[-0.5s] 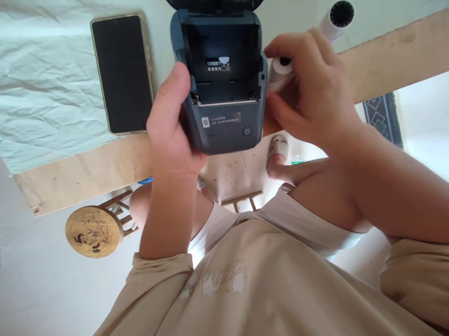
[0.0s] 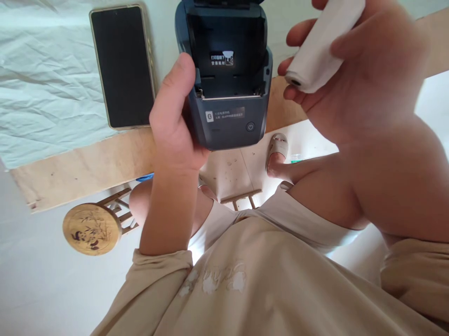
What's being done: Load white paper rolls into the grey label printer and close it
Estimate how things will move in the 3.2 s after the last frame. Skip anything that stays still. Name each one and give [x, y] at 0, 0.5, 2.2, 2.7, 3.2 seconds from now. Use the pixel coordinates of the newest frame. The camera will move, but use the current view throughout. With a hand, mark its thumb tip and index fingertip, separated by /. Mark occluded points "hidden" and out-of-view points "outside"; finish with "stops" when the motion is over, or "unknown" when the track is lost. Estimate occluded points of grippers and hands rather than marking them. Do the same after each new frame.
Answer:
grey label printer: [226, 79] [231, 93] [239, 80] [235, 87] [239, 87]
white paper roll with narrow core: [324, 42] [247, 49] [242, 136] [242, 134] [244, 128]
left hand: [184, 50]/[233, 51] [207, 59]/[229, 59] [236, 117]/[228, 61] [229, 107]/[222, 62] [220, 86]/[217, 60]
right hand: [321, 59]/outside [262, 87]/[253, 58] [251, 111]/[255, 19] unknown

